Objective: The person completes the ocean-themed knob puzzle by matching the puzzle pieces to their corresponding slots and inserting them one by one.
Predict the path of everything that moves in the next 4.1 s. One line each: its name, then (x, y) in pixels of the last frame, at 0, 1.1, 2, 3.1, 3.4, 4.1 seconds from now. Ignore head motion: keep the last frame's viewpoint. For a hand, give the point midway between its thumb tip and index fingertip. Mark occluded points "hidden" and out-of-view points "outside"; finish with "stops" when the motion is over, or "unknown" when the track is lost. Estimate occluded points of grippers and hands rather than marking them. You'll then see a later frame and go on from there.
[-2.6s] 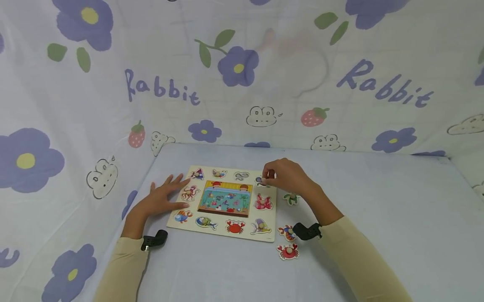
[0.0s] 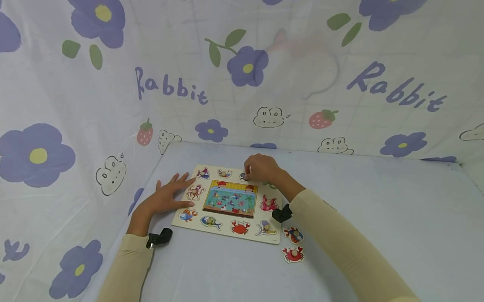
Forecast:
green turtle puzzle piece: (297, 200) (297, 200) (297, 200) (298, 200) (298, 200) (304, 193)
right hand: (250, 175) (255, 172) (285, 180) (299, 195) (299, 196) (305, 191)

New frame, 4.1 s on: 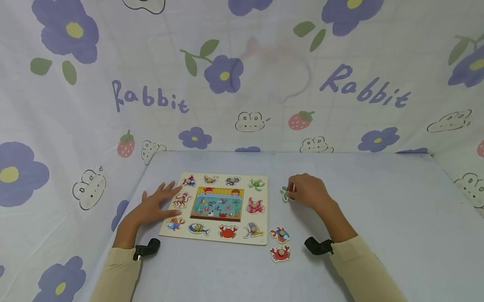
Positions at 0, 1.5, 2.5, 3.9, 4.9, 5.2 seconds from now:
green turtle puzzle piece: (288, 193) (286, 192) (263, 187) (255, 183) stops
right hand: (289, 190) (287, 188) (266, 182) (258, 181) stops

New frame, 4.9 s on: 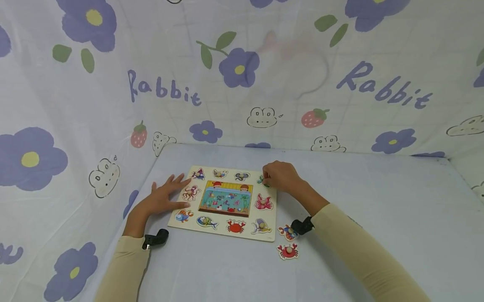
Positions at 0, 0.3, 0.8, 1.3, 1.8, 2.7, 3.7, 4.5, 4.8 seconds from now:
blue and orange hermit crab puzzle piece: (287, 232) (287, 232) (287, 232) (287, 232) (287, 232) (289, 227) (300, 210) (298, 208) (295, 207)
right hand: (267, 179) (267, 179) (277, 181) (285, 196) (287, 212) (291, 221) (300, 207) (299, 206) (296, 205)

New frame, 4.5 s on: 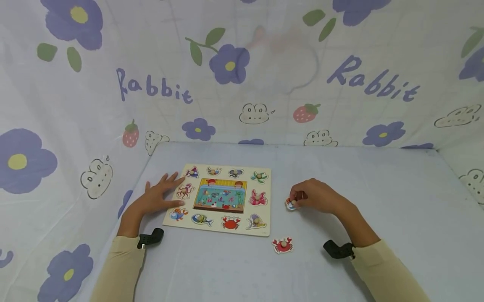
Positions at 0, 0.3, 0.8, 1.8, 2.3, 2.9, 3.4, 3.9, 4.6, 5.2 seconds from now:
blue and orange hermit crab puzzle piece: (292, 203) (289, 203) (282, 204) (236, 213) (212, 214) (192, 213) (179, 214) (175, 214) stops
right hand: (292, 201) (289, 200) (282, 203) (240, 210) (218, 211) (200, 209) (187, 209) (182, 208) stops

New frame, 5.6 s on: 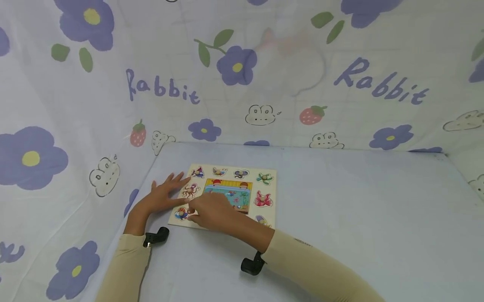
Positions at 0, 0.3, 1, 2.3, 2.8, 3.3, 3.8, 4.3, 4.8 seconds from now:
red crab puzzle piece: (285, 247) (285, 247) (285, 247) (287, 247) (288, 247) (289, 241) (288, 239) (288, 237) (282, 227)
right hand: (199, 211) (209, 213) (246, 214) (288, 239) (288, 239) (289, 233) (288, 232) (288, 229) (282, 222)

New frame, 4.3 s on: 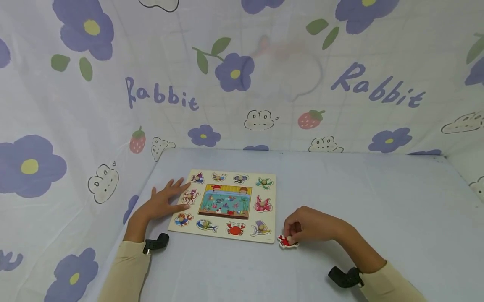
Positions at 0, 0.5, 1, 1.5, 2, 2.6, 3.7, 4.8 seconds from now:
red crab puzzle piece: (287, 242) (281, 232) (263, 235) (247, 233) (235, 228) (234, 227) (234, 228) hidden
right hand: (288, 233) (282, 227) (266, 229) (251, 228) (238, 224) stops

